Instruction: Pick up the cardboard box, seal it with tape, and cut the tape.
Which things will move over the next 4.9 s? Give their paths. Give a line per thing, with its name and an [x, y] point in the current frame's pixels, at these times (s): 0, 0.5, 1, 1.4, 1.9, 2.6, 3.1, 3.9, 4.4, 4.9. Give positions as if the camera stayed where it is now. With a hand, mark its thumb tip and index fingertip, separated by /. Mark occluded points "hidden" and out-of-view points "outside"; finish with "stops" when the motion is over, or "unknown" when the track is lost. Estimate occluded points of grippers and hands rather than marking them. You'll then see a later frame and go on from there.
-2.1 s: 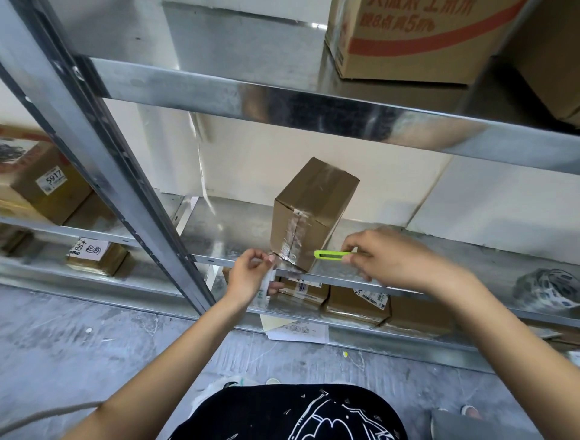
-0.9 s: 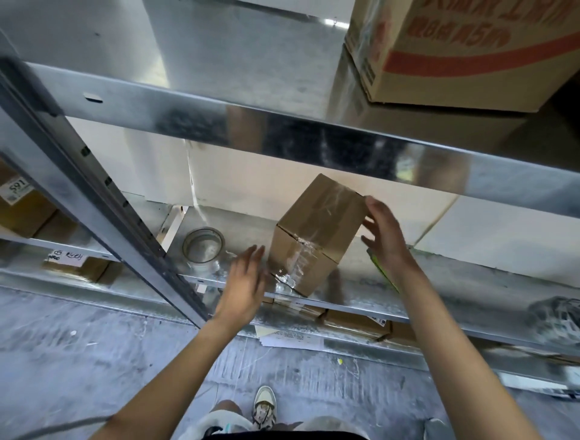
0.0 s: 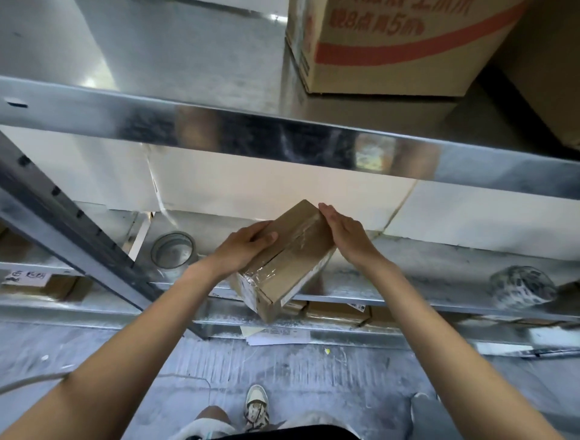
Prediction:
plain brown cardboard box with white label: [285, 259] [284, 263] [288, 256] [288, 258] [289, 267] [291, 255] [267, 259] [270, 263] [271, 264] [260, 331]
left hand: [280, 232]/[280, 223] [275, 228]/[284, 224] [272, 227]/[283, 228] [270, 222]/[277, 234] [259, 240]/[266, 243] [231, 269]/[242, 266] [224, 236]/[219, 222] [222, 233]/[220, 218] [221, 231]/[221, 248] [207, 307]/[214, 307]
right hand: [326, 210]/[319, 204] [304, 246]/[305, 220] [252, 311]/[250, 270] [275, 342]/[269, 312] [307, 283]/[288, 287] [304, 279]/[308, 237] [246, 276]/[255, 242] [310, 255]/[312, 227] [327, 238]/[322, 257] [320, 305]/[319, 291]

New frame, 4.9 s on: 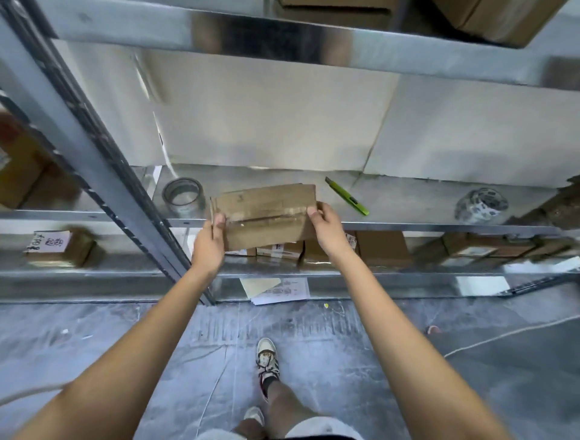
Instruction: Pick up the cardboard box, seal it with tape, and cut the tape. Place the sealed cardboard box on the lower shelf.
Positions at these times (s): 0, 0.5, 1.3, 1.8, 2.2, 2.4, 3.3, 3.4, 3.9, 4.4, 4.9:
plain brown cardboard box with white label: [265, 216] [263, 308] [275, 239] [269, 233] [272, 237] [272, 237] [272, 237] [272, 237] [272, 237] [272, 237] hidden
cardboard box with red print: [335, 5] [335, 5] [335, 5] [335, 5] [335, 5] [335, 5] [335, 5] outside outside [266, 156] [265, 213]
left hand: [220, 215]/[225, 224] [225, 303]/[227, 303] [248, 234]/[247, 229] [239, 225]/[239, 225] [230, 251]/[231, 254] [217, 275]/[220, 280] outside outside outside [115, 121]/[207, 148] [226, 200]/[243, 203]
right hand: [310, 208]/[309, 204] [308, 302]/[309, 305] [299, 237]/[302, 235] [294, 222]/[296, 221] [300, 248]/[311, 250] [305, 260]/[306, 260] outside outside outside [328, 148]/[332, 143] [293, 204]/[298, 203]

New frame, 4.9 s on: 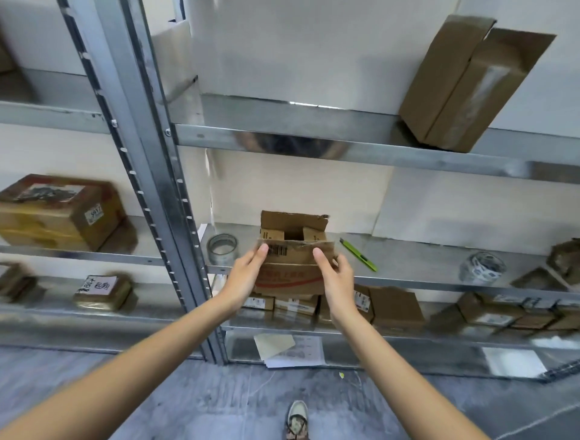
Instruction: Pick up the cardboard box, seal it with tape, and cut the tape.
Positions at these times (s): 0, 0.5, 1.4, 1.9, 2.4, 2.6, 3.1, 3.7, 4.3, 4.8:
cardboard box with red print: [292, 258] [294, 229] [288, 239] [293, 239] stops
roll of clear tape: [222, 249] [222, 249] [225, 245] [296, 217] [297, 218] [296, 218] [295, 219] [295, 218] [297, 223] [297, 226]
left hand: [268, 243]/[277, 248] [274, 222]/[264, 214] [230, 254]/[229, 247] [301, 217]/[302, 207] [299, 220]/[302, 209] [299, 221]/[303, 210] [299, 223]/[302, 218] [299, 220]/[302, 213] [303, 227]/[303, 233] [303, 230]/[304, 232]
right hand: [315, 249]/[318, 249] [312, 230]/[322, 227] [309, 236]/[297, 225] [305, 228]/[303, 217] [309, 212]/[301, 210] [308, 213]/[304, 211] [305, 208]/[304, 211] [310, 209]/[309, 212] [308, 217]/[306, 215] [314, 227]/[310, 222]

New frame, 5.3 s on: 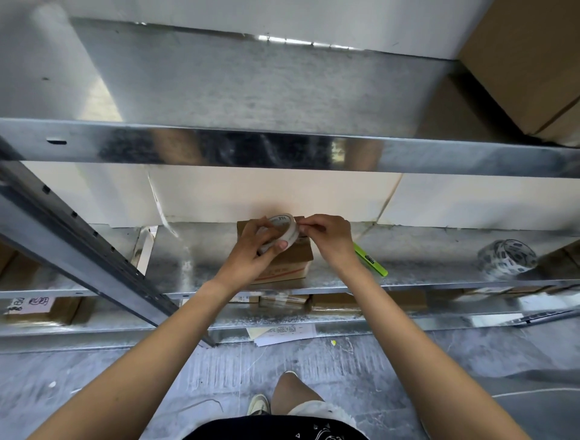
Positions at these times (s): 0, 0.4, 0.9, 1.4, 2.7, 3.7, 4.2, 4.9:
roll of clear tape: [279, 232] [277, 230] [279, 237] [277, 231] [291, 229] [278, 228] [269, 226] [244, 226]
left hand: [286, 241]/[288, 235] [285, 226]/[280, 232] [289, 253]/[265, 226] [260, 234]/[262, 220] [280, 226]/[276, 216] [256, 228]/[259, 216] [250, 227]/[246, 230] [237, 228]/[232, 225]
right hand: [303, 226]/[298, 222] [308, 221]/[307, 225] [304, 222]/[308, 228] [311, 225]/[313, 231] [309, 247]/[308, 246] [303, 250]/[306, 229] [283, 251]/[298, 228] [282, 256]/[298, 229]

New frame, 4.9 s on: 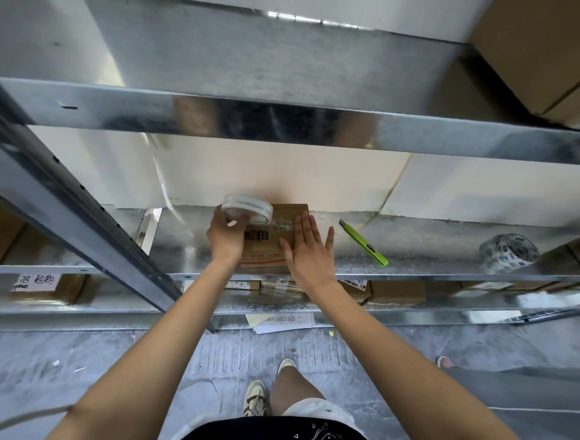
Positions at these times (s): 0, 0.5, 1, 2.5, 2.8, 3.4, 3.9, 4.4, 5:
cardboard box with red print: [274, 238] [274, 237] [274, 237] [279, 234] [276, 228] [292, 231] [291, 233] [292, 228] [280, 236]
roll of clear tape: [247, 210] [255, 211] [217, 215] [224, 232] [245, 209] [293, 201] [245, 215] [246, 219] [306, 219]
left hand: [241, 210]/[235, 208] [231, 210]/[228, 211] [203, 220]/[205, 217] [228, 232]/[243, 235] [247, 209]/[247, 211] [270, 194]/[266, 193] [223, 213]/[224, 213] [247, 222]/[236, 230] [291, 224]/[270, 208]
right hand: [284, 239]/[300, 214] [254, 240]/[280, 215] [247, 246]/[280, 214] [241, 249]/[252, 218] [275, 227]/[276, 199] [279, 236]/[304, 207] [275, 239]/[312, 201] [268, 233]/[319, 204] [304, 237]/[304, 228]

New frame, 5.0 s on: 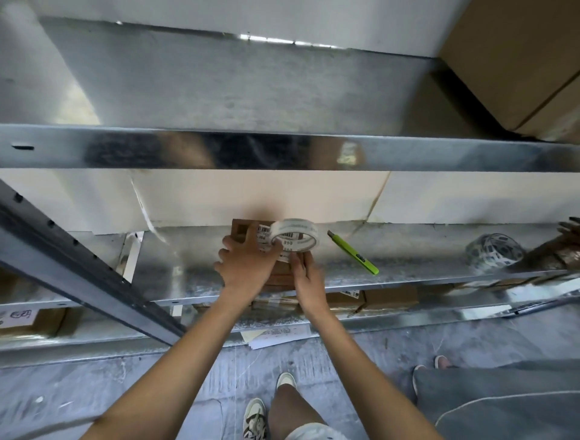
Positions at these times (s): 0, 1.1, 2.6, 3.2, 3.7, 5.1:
cardboard box with red print: [268, 254] [264, 252] [278, 241] [272, 248] [280, 241] [277, 235]
roll of clear tape: [294, 235] [238, 228] [221, 232] [278, 210] [279, 204] [250, 253]
left hand: [279, 241]/[256, 226] [218, 224]/[216, 224] [240, 234]/[252, 241] [258, 208]/[255, 213] [257, 194]/[256, 193] [261, 246]/[258, 223]
right hand: [292, 253]/[292, 243] [268, 255]/[295, 229] [240, 256]/[290, 224] [286, 234]/[293, 217] [279, 239]/[304, 210] [269, 246]/[293, 203]

